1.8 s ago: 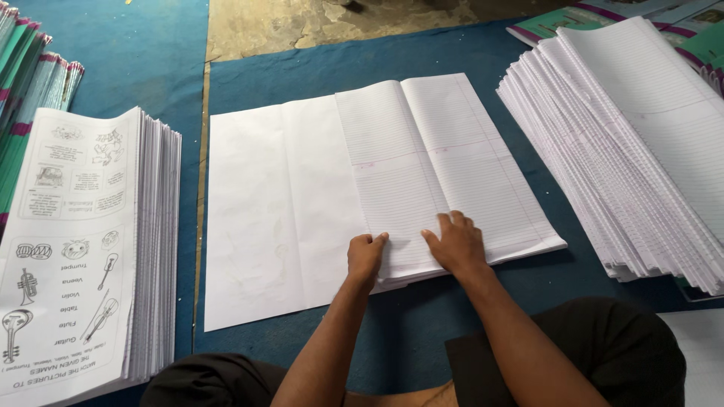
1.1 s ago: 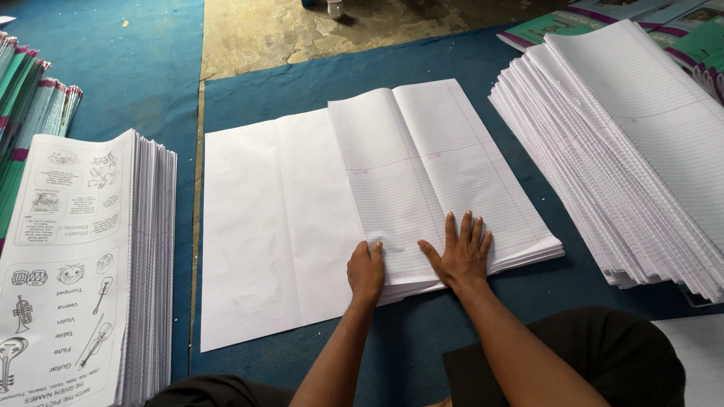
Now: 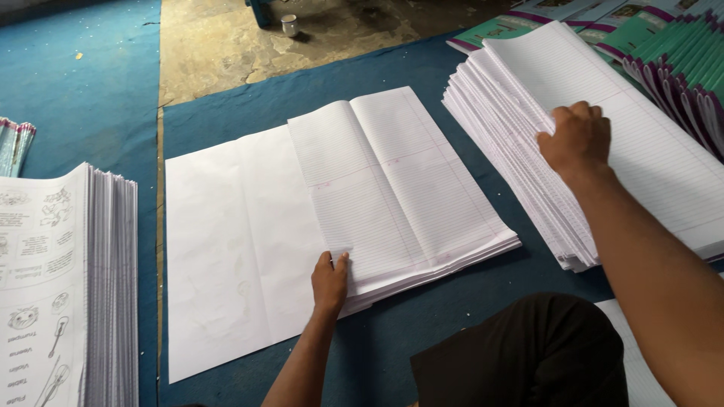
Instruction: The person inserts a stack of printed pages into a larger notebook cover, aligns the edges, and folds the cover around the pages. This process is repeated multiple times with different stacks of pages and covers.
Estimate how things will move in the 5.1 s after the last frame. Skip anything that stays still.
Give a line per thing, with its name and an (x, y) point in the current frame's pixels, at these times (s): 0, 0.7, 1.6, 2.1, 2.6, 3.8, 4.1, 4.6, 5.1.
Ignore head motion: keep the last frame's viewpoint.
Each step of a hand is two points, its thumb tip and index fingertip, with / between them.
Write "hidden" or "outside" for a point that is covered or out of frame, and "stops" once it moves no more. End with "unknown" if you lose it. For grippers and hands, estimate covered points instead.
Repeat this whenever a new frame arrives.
folded bundle of ruled pages: (600, 119) (607, 122) (593, 128) (590, 122) (455, 119) (430, 161) stops
large ruled paper sheet: (387, 187) (389, 186) (387, 184) (384, 185) (385, 183) (364, 182) stops
left hand: (344, 253)/(338, 261) (345, 252)/(339, 259) (346, 253)/(340, 260) (345, 252)/(339, 258) (344, 255)/(336, 257) (347, 253)/(342, 255) (347, 253)/(343, 257) (346, 253)/(343, 258) (355, 255)/(350, 250)
right hand: (541, 136)/(557, 116) (568, 130)/(576, 141) (554, 177)/(580, 139) (541, 155)/(552, 138) (461, 108)/(475, 85) (466, 168)/(474, 163) (467, 171)/(482, 159) stops

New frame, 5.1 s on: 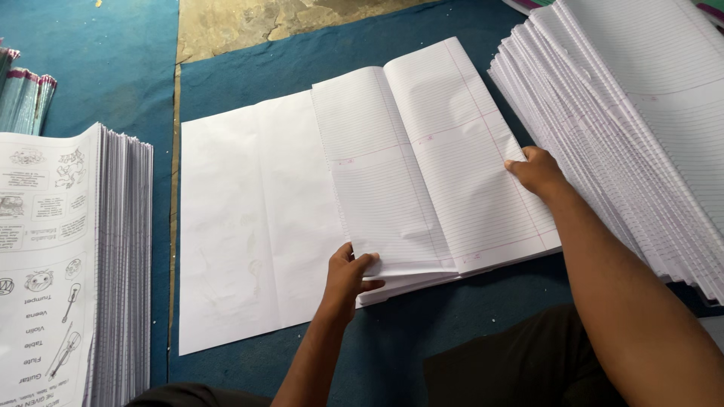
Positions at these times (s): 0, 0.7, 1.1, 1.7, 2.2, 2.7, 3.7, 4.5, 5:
folded bundle of ruled pages: (466, 153) (465, 156) (468, 143) (473, 155) (470, 150) (462, 149) (455, 153) (441, 160) (407, 164)
large ruled paper sheet: (390, 170) (397, 165) (414, 136) (464, 155) (470, 150) (462, 149) (455, 153) (441, 160) (407, 164)
left hand: (374, 253)/(368, 244) (411, 250)/(409, 235) (487, 228)/(478, 212) (456, 228)/(452, 224) (460, 246)/(458, 245) (454, 241)/(458, 246) (459, 251)/(454, 247) (428, 253)/(424, 245) (385, 261)/(384, 260)
right hand: (505, 164)/(526, 152) (504, 166)/(525, 154) (483, 146)/(497, 166) (517, 175)/(530, 167) (522, 185)/(535, 175) (508, 179)/(522, 184) (507, 234)/(530, 212) (477, 199)/(491, 197) (447, 206)/(451, 196)

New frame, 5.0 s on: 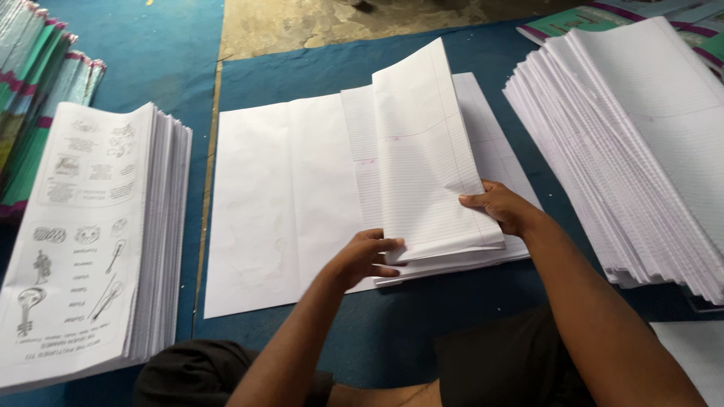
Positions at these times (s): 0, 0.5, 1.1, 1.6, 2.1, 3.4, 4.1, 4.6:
folded bundle of ruled pages: (428, 156) (370, 174) (356, 179) stops
large ruled paper sheet: (428, 156) (370, 174) (356, 179) stops
left hand: (402, 240)/(399, 243) (251, 257)/(247, 257) (228, 264)/(210, 265) (229, 262)/(214, 260) (232, 259)/(225, 264) (223, 262)/(213, 267) (224, 259)/(218, 263) (231, 234)/(229, 249)
right hand: (460, 197)/(463, 191) (399, 221)/(399, 213) (384, 233)/(389, 226) (384, 234)/(388, 228) (384, 234)/(387, 230) (383, 234)/(387, 228) stops

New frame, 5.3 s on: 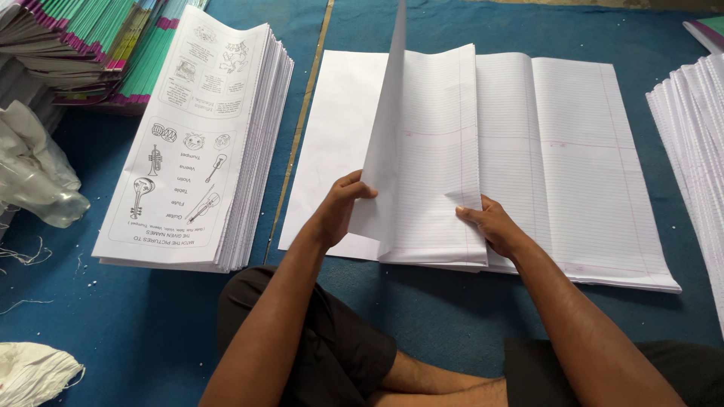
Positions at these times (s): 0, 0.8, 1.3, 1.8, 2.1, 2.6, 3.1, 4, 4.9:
white cover sheet printed with instruments: (387, 141) (413, 137) (431, 151) (432, 152) (434, 150) (430, 153) (435, 153) (418, 153) (397, 146)
left hand: (374, 193)/(384, 182) (407, 203)/(406, 200) (433, 204)/(436, 211) (379, 205)/(378, 206) (385, 200)/(396, 205) (392, 204)/(400, 210) (396, 205)/(402, 211) (374, 196)/(377, 196) (367, 198)/(371, 203)
right hand: (457, 209)/(456, 205) (454, 211)/(453, 205) (455, 211)/(451, 203) (455, 212)/(455, 200) (459, 213)/(455, 199) (471, 190)/(481, 181) (470, 200)/(469, 209) (472, 195)/(478, 192) (434, 192)/(439, 202)

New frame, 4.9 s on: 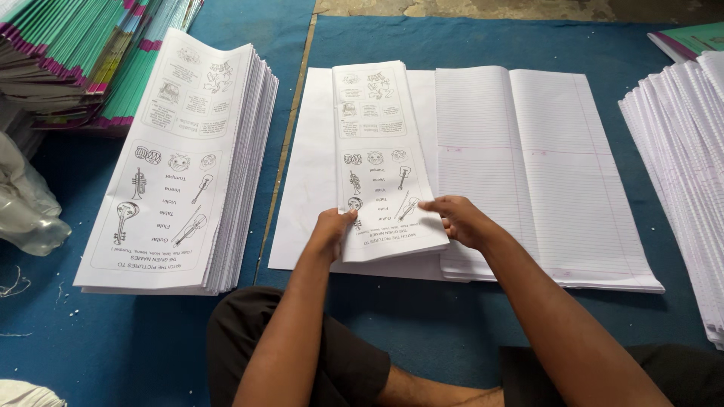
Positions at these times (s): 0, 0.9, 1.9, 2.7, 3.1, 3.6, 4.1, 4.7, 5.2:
white cover sheet printed with instruments: (381, 158) (394, 147) (417, 92) (416, 103) (414, 100) (412, 94) (337, 90) (185, 133) (171, 157)
left hand: (354, 211)/(358, 215) (356, 183)/(364, 184) (370, 102)/(379, 101) (361, 151)/(368, 154) (360, 149)/(367, 151) (360, 150)/(365, 151) (285, 122)/(291, 121) (147, 149)/(139, 144) (133, 181)/(122, 177)
right hand: (419, 203)/(425, 212) (431, 218)/(430, 200) (450, 115)/(454, 101) (437, 154)/(440, 143) (435, 152)/(437, 137) (431, 164)/(435, 159) (366, 152)/(367, 138) (225, 175)/(233, 161) (201, 197)/(221, 175)

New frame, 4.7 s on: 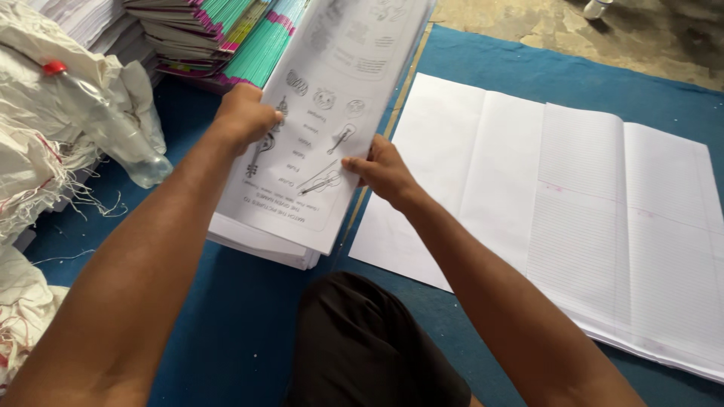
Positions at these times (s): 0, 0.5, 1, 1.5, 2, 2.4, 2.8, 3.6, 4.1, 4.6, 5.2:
white cover sheet printed with instruments: (322, 111) (297, 129) (297, 131) (295, 131) (291, 129) (294, 133) (301, 135) stops
left hand: (280, 117)/(272, 110) (252, 143)/(242, 137) (254, 148)/(234, 126) (256, 151)/(248, 149) (253, 152)/(248, 146) (255, 154)/(248, 147) (263, 143)/(242, 115) (478, 222)/(472, 210) (518, 276)/(512, 264) (518, 271)/(516, 260) (534, 262)/(522, 259)
right hand: (344, 158)/(350, 146) (311, 172)/(330, 156) (311, 184)/(339, 177) (309, 180)/(349, 156) (306, 181)/(347, 158) (307, 181)/(346, 160) (364, 167)/(376, 162) (521, 239)/(530, 249) (535, 273)/(550, 276) (532, 275)/(549, 268) (560, 283)/(565, 287)

